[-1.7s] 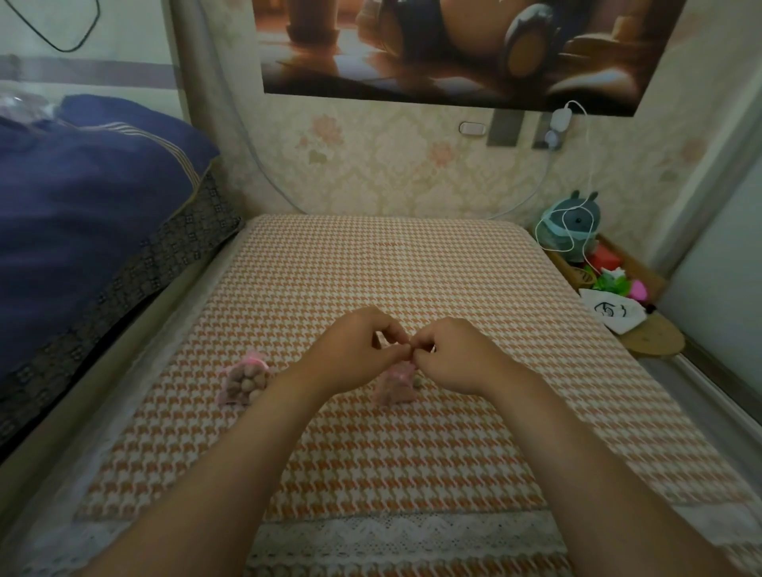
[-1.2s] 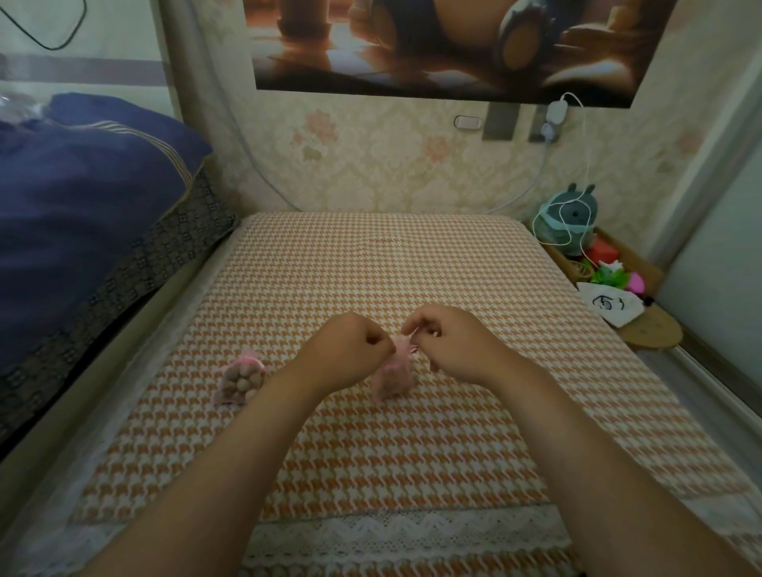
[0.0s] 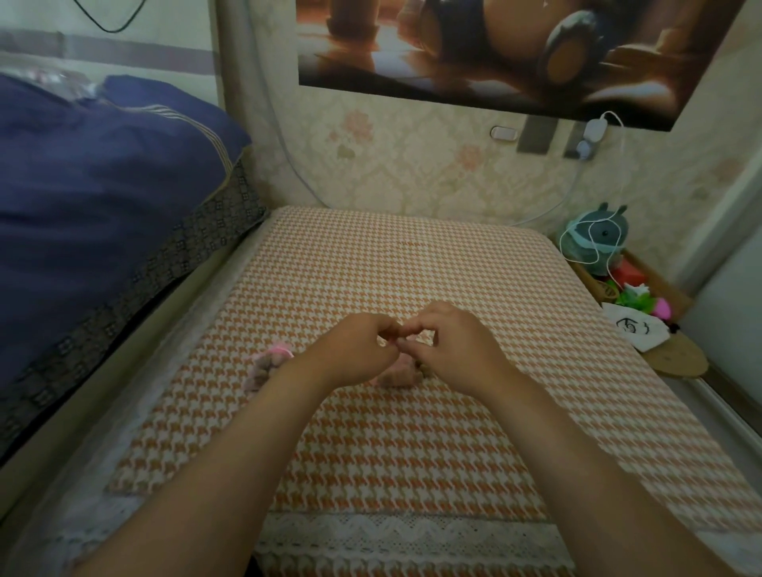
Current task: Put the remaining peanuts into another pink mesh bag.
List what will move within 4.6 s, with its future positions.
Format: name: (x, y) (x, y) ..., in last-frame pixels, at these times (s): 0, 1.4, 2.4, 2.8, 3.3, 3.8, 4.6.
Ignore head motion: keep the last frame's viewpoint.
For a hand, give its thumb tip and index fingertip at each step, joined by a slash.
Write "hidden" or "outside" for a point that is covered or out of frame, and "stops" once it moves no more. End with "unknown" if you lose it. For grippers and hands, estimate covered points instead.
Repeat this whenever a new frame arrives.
pink mesh bag of peanuts: (399, 371) (402, 368) (429, 374) stops
left hand: (400, 341)/(410, 335) (398, 341)/(412, 339) (400, 354)/(416, 354) (406, 357)/(413, 353) (442, 336)/(443, 332) (417, 325)/(426, 322) (408, 342)/(408, 339)
right hand: (398, 339)/(398, 333) (401, 338)/(400, 333) (455, 348)/(445, 361) stops

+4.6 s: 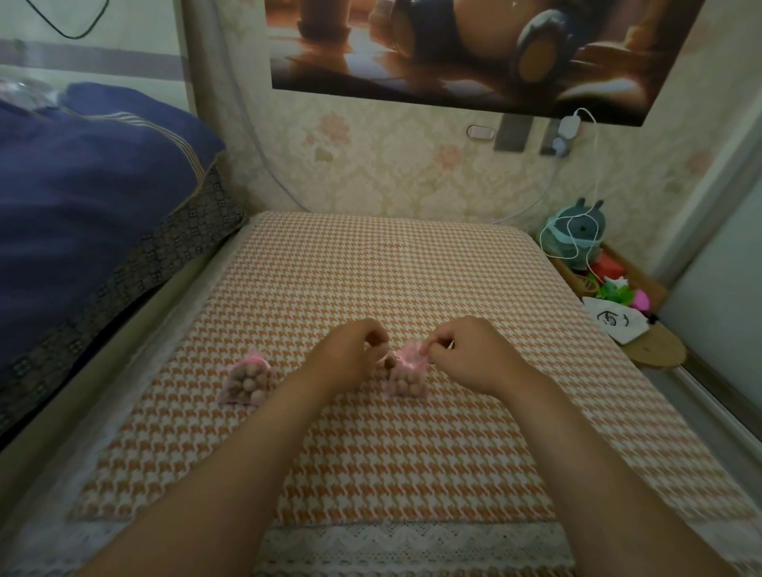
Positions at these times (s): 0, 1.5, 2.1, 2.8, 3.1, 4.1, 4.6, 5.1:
pink mesh bag of peanuts: (407, 375) (372, 372) stops
left hand: (386, 346)/(387, 343) (371, 343)/(378, 346) (364, 344)/(376, 339) (359, 333)/(369, 338) (362, 333)/(367, 340) (362, 338)/(375, 333) stops
right hand: (432, 345)/(421, 359) (418, 353)/(407, 347) (379, 329)/(377, 321) (402, 339)/(392, 337) (385, 365)/(403, 375) (374, 335)/(367, 332) (398, 370)/(402, 364) (391, 323)/(393, 318)

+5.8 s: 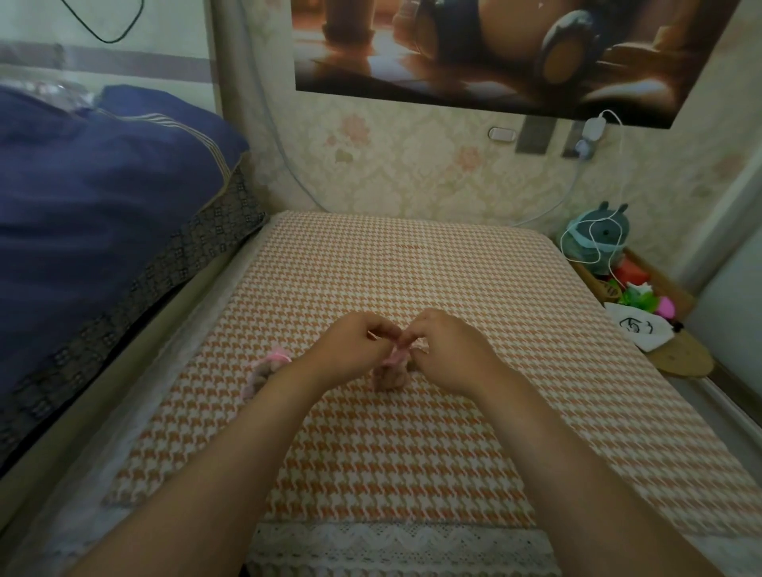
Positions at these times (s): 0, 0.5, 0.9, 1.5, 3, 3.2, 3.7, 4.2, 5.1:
pink mesh bag of peanuts: (392, 370) (433, 376) (437, 377) (439, 380) (394, 370) (393, 373) (398, 368) (398, 372) (395, 375)
left hand: (390, 342)/(405, 336) (401, 355)/(421, 350) (408, 359)/(413, 353) (442, 341)/(444, 339) (393, 340)/(395, 334) (390, 339)/(397, 342) (414, 372)/(410, 334) (415, 382)/(412, 354) (407, 376)/(399, 372)
right hand: (408, 346)/(395, 345) (460, 355)/(446, 360) (457, 352)/(445, 359) (457, 352)/(446, 356) (403, 347)/(393, 349) (402, 353)/(391, 355) (410, 355)/(398, 350) (404, 354)/(408, 348) (400, 359)/(397, 355)

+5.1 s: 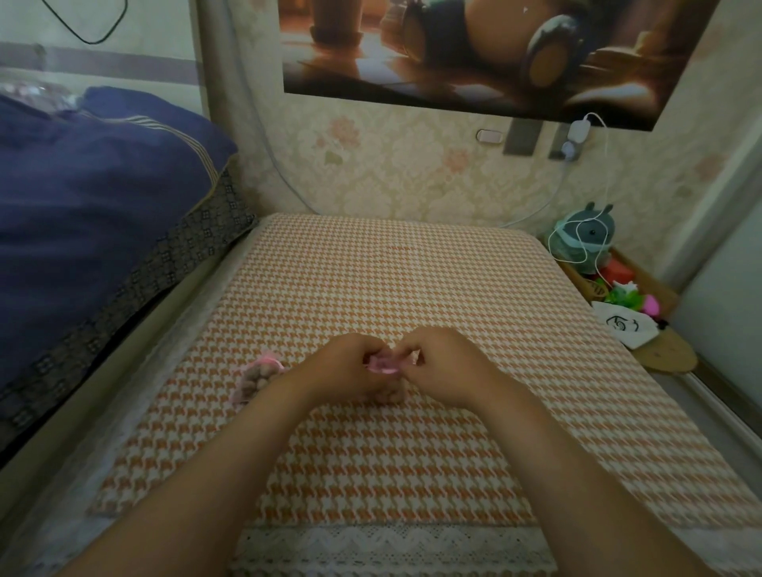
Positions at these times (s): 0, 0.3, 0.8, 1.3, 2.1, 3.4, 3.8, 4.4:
pink mesh bag of peanuts: (386, 377) (388, 382) (387, 380) (385, 381) (387, 399) (395, 408) (397, 412) (375, 375)
left hand: (397, 378)/(390, 374) (384, 373)/(384, 365) (356, 360)/(351, 373) (335, 359)/(324, 381) (334, 366)/(337, 389) (387, 369)/(396, 380) (404, 384)/(394, 386) (362, 363)/(357, 366)
right hand: (390, 361)/(388, 357) (413, 359)/(402, 359) (425, 361)/(420, 367) (432, 367)/(447, 383) (449, 404)/(453, 414) (401, 371)/(392, 377) (394, 377)/(395, 379) (395, 365)/(397, 370)

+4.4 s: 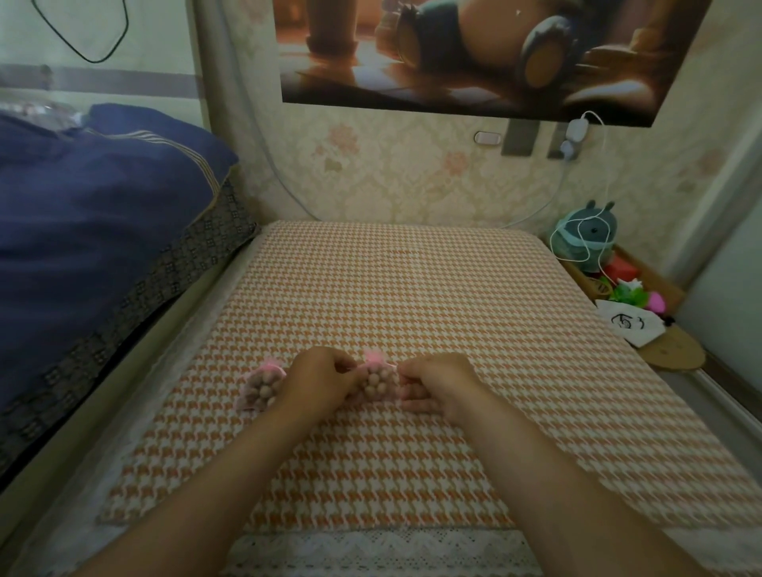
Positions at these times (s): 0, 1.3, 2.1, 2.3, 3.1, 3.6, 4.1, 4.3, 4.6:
pink mesh bag of peanuts: (376, 379) (380, 382) (383, 387) (390, 386) (386, 389) (401, 393) (393, 391) (392, 393) (393, 386)
left hand: (364, 368)/(359, 371) (378, 357)/(375, 352) (383, 363)/(381, 343) (380, 364)/(385, 347) (379, 366)/(383, 371) (393, 369)/(390, 370) (380, 370)/(375, 378) stops
right hand: (396, 369)/(398, 374) (384, 356)/(378, 355) (387, 350)/(382, 349) (386, 362)/(379, 364) (382, 364)/(382, 369) (393, 364)/(388, 377) (413, 375)/(413, 384) (410, 381)/(409, 395) (409, 378)/(412, 387)

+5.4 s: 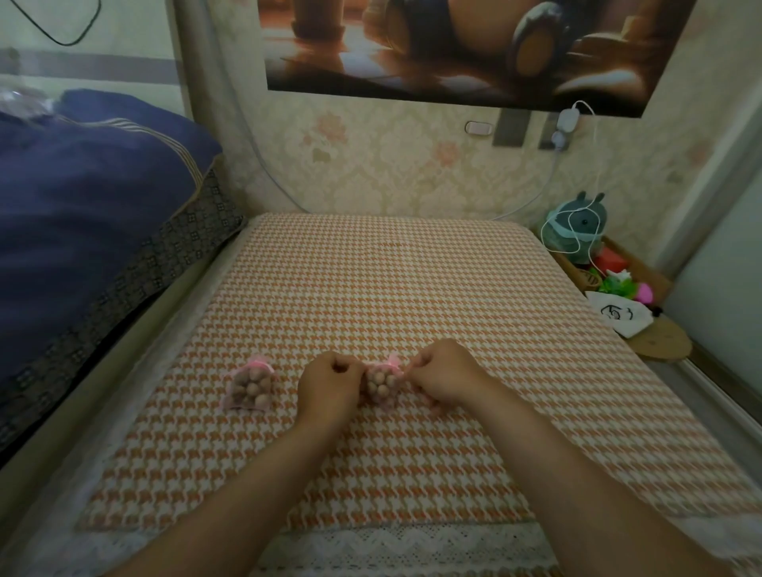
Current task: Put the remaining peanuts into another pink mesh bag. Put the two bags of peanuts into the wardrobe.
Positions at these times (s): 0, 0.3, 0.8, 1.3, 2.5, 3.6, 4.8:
pink mesh bag of peanuts: (383, 382) (377, 377) (345, 390) (399, 373) (525, 238) hidden hidden
pink mesh bag of peanuts: (251, 387) (251, 387) (288, 382) (368, 375) (488, 195) hidden hidden
left hand: (363, 367)/(365, 375) (331, 365)/(338, 341) (305, 397)/(303, 365) (391, 394)/(380, 351) (489, 242)/(493, 212) unknown
right hand: (410, 369)/(410, 387) (362, 383)/(374, 368) (332, 416)/(345, 374) (387, 387)/(391, 361) (513, 249)/(500, 227) unknown

